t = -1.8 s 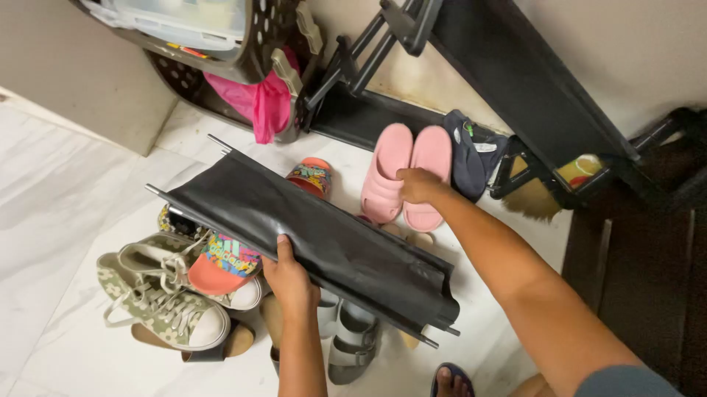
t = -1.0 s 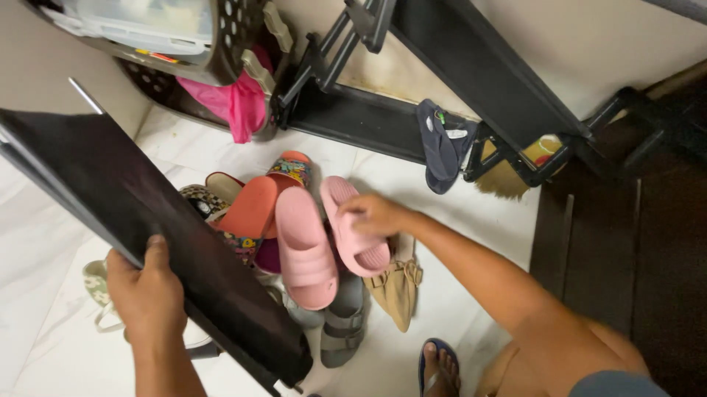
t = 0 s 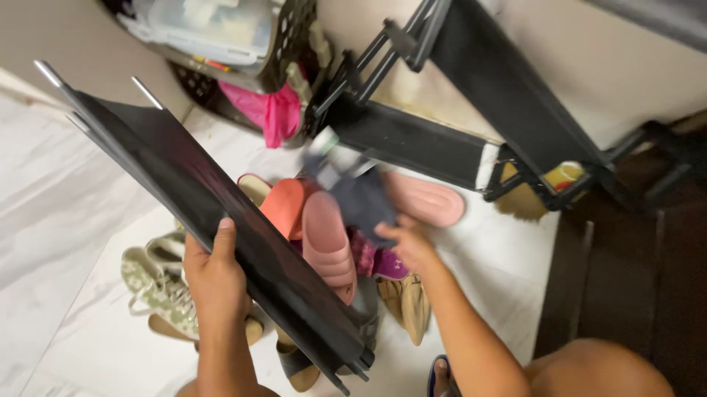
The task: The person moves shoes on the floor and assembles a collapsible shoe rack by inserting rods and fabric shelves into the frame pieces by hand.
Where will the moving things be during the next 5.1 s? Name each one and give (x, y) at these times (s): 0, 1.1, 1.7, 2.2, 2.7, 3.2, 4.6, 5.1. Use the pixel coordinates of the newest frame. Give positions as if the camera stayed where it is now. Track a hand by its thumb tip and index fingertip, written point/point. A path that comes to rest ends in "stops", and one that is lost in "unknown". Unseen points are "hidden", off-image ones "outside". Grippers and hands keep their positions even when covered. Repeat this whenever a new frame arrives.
pair of navy flip-flops: (353, 193) (323, 389) hidden hidden hidden hidden hidden hidden
bunch of black fabric shelves with rods: (221, 226) (320, 341) outside hidden hidden hidden hidden hidden
black fabric shelf: (514, 88) (603, 257) hidden hidden hidden hidden hidden outside
black collapsible shoe rack frame: (486, 110) (554, 110) (533, 207) outside outside hidden outside outside
left hand: (224, 223)/(222, 208) (288, 83)/(299, 141) (23, 346)/(116, 344) unknown
right hand: (379, 227)/(382, 212) outside outside unknown

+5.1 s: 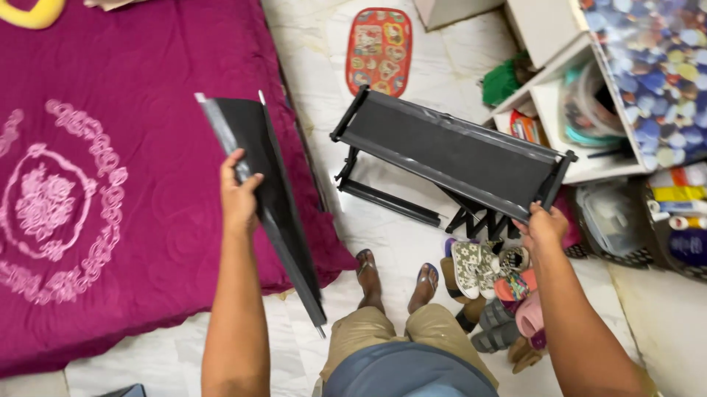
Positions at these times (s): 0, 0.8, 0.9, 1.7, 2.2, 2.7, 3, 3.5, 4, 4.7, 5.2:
bunch of black fabric shelves with rods: (265, 198) (191, 242) stops
black fabric shelf: (464, 202) (434, 184) (440, 187) (482, 229) (505, 192) (493, 199) (485, 205) (494, 210) (248, 208) (198, 260) (243, 247)
black collapsible shoe rack frame: (453, 160) (465, 162) (468, 156) (524, 193) (610, 224) (701, 250) (704, 238) (706, 233) (673, 212) (602, 233) (608, 247)
left hand: (260, 178)/(242, 153) (373, 229)/(373, 217) (417, 232)/(419, 220) (502, 157)/(500, 135) (591, 202)/(604, 201) (547, 186)/(492, 166) (527, 171)/(509, 165) (511, 214)/(501, 201) (205, 235)/(201, 230) (154, 282)/(127, 263) (280, 259)/(275, 245)
right hand: (531, 194)/(532, 193) (572, 228)/(571, 224) (585, 239)/(582, 234) (628, 319)/outside (674, 346)/(687, 297) outside outside (697, 373)/outside (662, 313)/(681, 261) (609, 267)/(619, 231) (608, 282)/(611, 239)

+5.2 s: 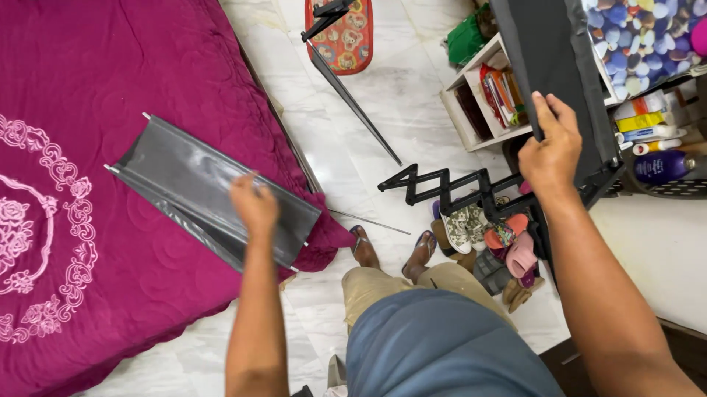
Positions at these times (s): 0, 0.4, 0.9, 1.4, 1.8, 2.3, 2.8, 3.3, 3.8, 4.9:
black collapsible shoe rack frame: (536, 105) (505, 84) (491, 105) (480, 117) (472, 128) (483, 137) stops
thin metal rod: (370, 222) (370, 222) (370, 222) (370, 222) (370, 222) (357, 219) (363, 185) (375, 155) (385, 180) (407, 223)
left hand: (262, 185)/(255, 172) (362, 206)/(364, 197) (374, 207)/(374, 202) (370, 206)/(369, 204) (360, 220)/(360, 219) (351, 212)/(346, 221) (361, 181)/(360, 182) (330, 172)/(328, 173) (265, 223)/(246, 225) (300, 210)/(297, 202)
right hand: (539, 137)/(536, 96) (524, 136)/(518, 100) (504, 140)/(496, 116) (497, 151)/(494, 127) (487, 160)/(488, 139) (412, 187)/(407, 184) (403, 193)/(400, 183) (405, 172)/(398, 163) (379, 183)/(378, 186) (429, 230)/(423, 224)

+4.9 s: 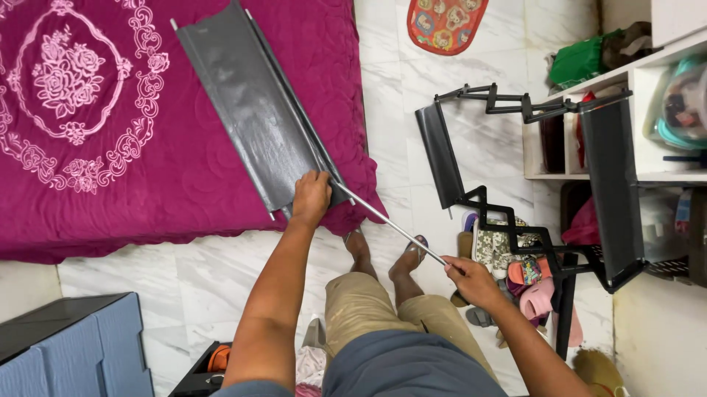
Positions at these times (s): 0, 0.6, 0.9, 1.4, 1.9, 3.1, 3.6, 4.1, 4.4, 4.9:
black fabric shelf: (252, 110) (266, 128) (273, 123) (265, 114) (276, 115) (281, 122) (276, 119) (291, 139) (303, 149) (325, 183)
thin metal rod: (425, 249) (438, 258) (456, 269) (477, 265) (480, 265) (476, 258) (470, 231) (404, 226) (404, 280) (411, 346)
left hand: (328, 184)/(329, 175) (336, 174)/(337, 169) (330, 178)/(335, 162) (360, 162)/(367, 156) (360, 164)/(367, 160) (359, 164)/(369, 160) (357, 169)/(366, 170) (367, 197)/(375, 197) (384, 220)/(394, 220) (410, 253)/(417, 252)
right hand: (445, 267)/(442, 258) (449, 266)/(446, 255) (452, 267)/(449, 256) (459, 271)/(457, 261) (456, 278)/(453, 269) (453, 275)/(451, 265) (438, 245)/(436, 233) (420, 258)/(421, 257) (420, 260)/(415, 255) (433, 266)/(426, 265)

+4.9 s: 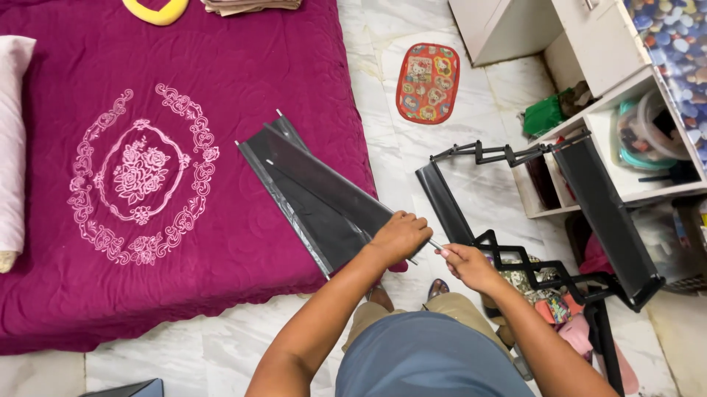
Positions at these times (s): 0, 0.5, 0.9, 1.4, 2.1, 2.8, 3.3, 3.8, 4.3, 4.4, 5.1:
black fabric shelf: (337, 196) (345, 201) (340, 195) (303, 165) (271, 195) (259, 186) stops
black collapsible shoe rack frame: (574, 226) (574, 226) (574, 226) (574, 226) (574, 226) (574, 226) (574, 226) (560, 216) (564, 192) (557, 186) (496, 189)
left hand: (419, 239)/(425, 237) (426, 244)/(437, 238) (425, 232)/(434, 218) (345, 220)/(366, 207) (278, 235)/(265, 227) (377, 203)/(381, 195) (449, 208)/(449, 206) (509, 170)/(501, 150) (495, 137)/(488, 132) (484, 132)/(477, 128) (406, 156)/(404, 152)
right hand: (442, 251)/(435, 255) (441, 245)/(441, 251) (439, 230)/(434, 236) (447, 230)/(442, 242) (363, 243)/(359, 242) (513, 294)/(507, 290) (585, 304)/(584, 302) (597, 291)/(592, 292) (591, 290)/(599, 278) (590, 285)/(598, 272) (554, 263)/(561, 252)

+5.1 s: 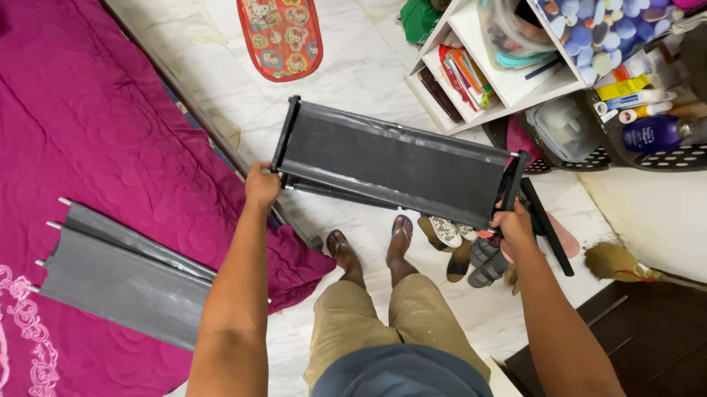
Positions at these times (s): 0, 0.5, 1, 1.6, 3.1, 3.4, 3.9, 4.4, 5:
black collapsible shoe rack frame: (395, 165) (384, 170) (377, 165) (342, 130) (338, 147) (344, 141) (346, 146) stops
left hand: (276, 170)/(272, 164) (285, 187)/(271, 176) (275, 172)/(267, 161) (264, 145)/(226, 134) (286, 153)/(278, 152) (295, 183)/(270, 166) (284, 189)/(270, 179) (361, 188)/(361, 175) (368, 185)/(370, 176)
right hand: (492, 220)/(496, 202) (486, 208)/(483, 192) (483, 178)/(478, 173) (451, 86)/(452, 81) (402, 170)/(404, 161) (409, 162)/(412, 145) (414, 156)/(420, 141) (411, 165)/(415, 152) (423, 167)/(424, 151)

